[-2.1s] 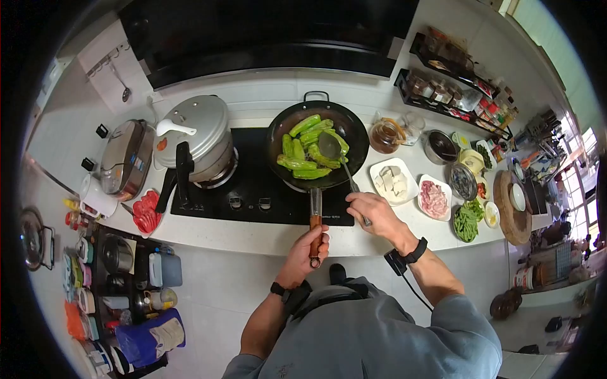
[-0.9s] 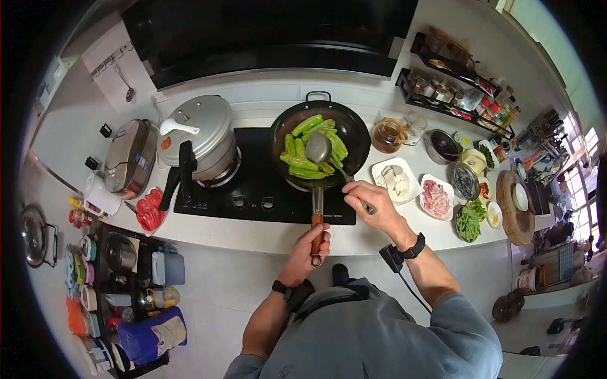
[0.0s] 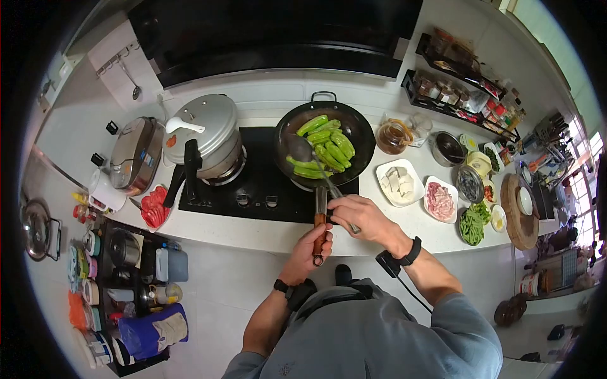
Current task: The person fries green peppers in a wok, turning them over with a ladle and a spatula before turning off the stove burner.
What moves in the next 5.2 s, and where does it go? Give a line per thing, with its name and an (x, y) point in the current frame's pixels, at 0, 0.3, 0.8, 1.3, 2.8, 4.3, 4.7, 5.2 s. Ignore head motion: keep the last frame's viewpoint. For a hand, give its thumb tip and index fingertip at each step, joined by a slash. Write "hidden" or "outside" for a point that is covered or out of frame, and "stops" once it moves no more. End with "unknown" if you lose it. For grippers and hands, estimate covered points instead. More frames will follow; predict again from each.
metal spatula: (319, 169) (337, 178) (340, 173) (339, 173) (354, 176) (331, 155) (326, 161) (341, 156)
right hand: (336, 221)/(338, 217) (349, 221)/(352, 216) (351, 216)/(354, 213) (358, 219)/(354, 216) (368, 210)/(369, 209) (351, 168)/(346, 175) (338, 167)/(336, 174) (362, 162)/(355, 169)

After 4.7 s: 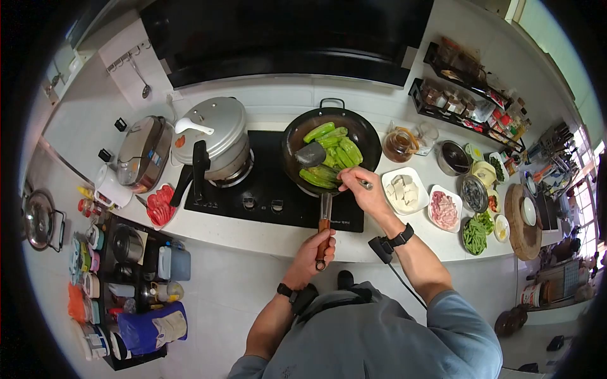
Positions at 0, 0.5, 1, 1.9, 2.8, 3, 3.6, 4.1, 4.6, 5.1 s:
metal spatula: (332, 168) (347, 163) (353, 173) (362, 173) (355, 175) (345, 174) (362, 167) (373, 171) (350, 187) (341, 180)
black wok with wooden handle: (331, 152) (332, 152) (333, 153) (329, 153) (322, 157) (323, 158) (336, 153) (347, 157) (333, 154) (326, 149)
green peppers: (329, 154) (330, 157) (331, 157) (326, 158) (315, 163) (316, 163) (334, 158) (348, 163) (333, 157) (323, 150)
right hand: (344, 174)/(342, 180) (367, 170)/(361, 177) (370, 179)/(364, 186) (382, 170)/(375, 179) (374, 168)/(369, 179) (364, 168)/(360, 179) (379, 164)/(378, 175) (381, 166)/(380, 176) (383, 182)/(377, 194) (364, 185)/(362, 197)

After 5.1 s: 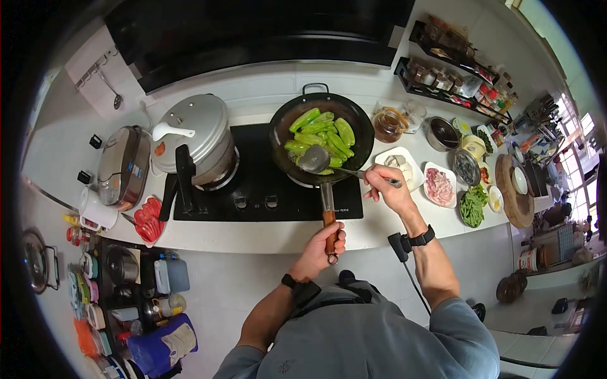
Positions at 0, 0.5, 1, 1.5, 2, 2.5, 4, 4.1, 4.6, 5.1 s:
metal spatula: (343, 170) (340, 170) (354, 172) (358, 167) (347, 144) (333, 156) (320, 146) (321, 146) (354, 150) (362, 159)
right hand: (368, 173)/(367, 185) (363, 177)/(363, 188) (381, 171)/(376, 182) (385, 168)/(382, 181) (372, 136)/(367, 149) (357, 158)/(354, 170) (344, 140)/(349, 153) (348, 134)/(348, 148) (385, 135)/(380, 149) (397, 143)/(392, 156)

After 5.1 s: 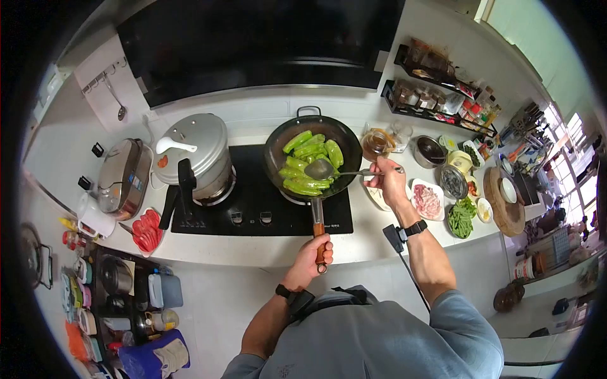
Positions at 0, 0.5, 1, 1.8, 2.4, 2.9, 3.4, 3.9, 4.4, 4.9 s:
metal spatula: (349, 173) (354, 156) (330, 183) (328, 153) (343, 155) (332, 171) (346, 166) (347, 155) (339, 168) (331, 147)
right hand: (381, 158)/(376, 170) (354, 185)/(356, 181) (344, 234)/(341, 227) (343, 189)/(341, 188) (351, 189)/(353, 185) (348, 202)/(346, 200) (358, 204)/(358, 202) (351, 193)/(350, 191) (352, 211)/(353, 210) (346, 188)/(346, 187)

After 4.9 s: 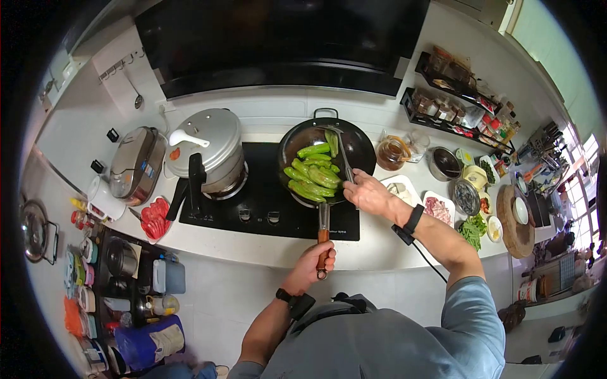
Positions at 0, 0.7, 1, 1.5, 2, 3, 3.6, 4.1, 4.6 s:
metal spatula: (343, 153) (342, 168) (344, 175) (338, 180) (338, 169) (336, 174) (343, 169) (340, 178) (342, 180)
right hand: (354, 196)/(355, 195) (359, 214)/(355, 210) (361, 216)/(356, 212) (346, 224)/(350, 220) (354, 215)/(347, 208) (351, 225)/(346, 219) (349, 213)/(348, 209) (350, 218)/(351, 215) (360, 232)/(355, 225)

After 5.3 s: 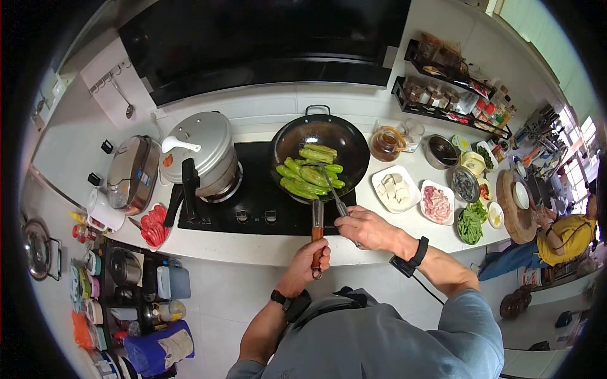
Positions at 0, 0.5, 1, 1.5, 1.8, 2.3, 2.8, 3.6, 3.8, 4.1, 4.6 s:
metal spatula: (331, 187) (338, 175) (358, 164) (368, 165) (369, 169) (362, 167) (365, 172) (370, 166) (375, 160) (361, 167) (366, 173)
right hand: (354, 238)/(347, 233) (351, 218)/(350, 216) (388, 165)/(378, 169) (378, 174)/(376, 177) (372, 179)/(373, 181) (382, 185)/(378, 189) (364, 208)/(368, 205) (378, 195)/(380, 194) (378, 192)/(381, 190) (368, 201)/(372, 199) (380, 177)/(374, 181)

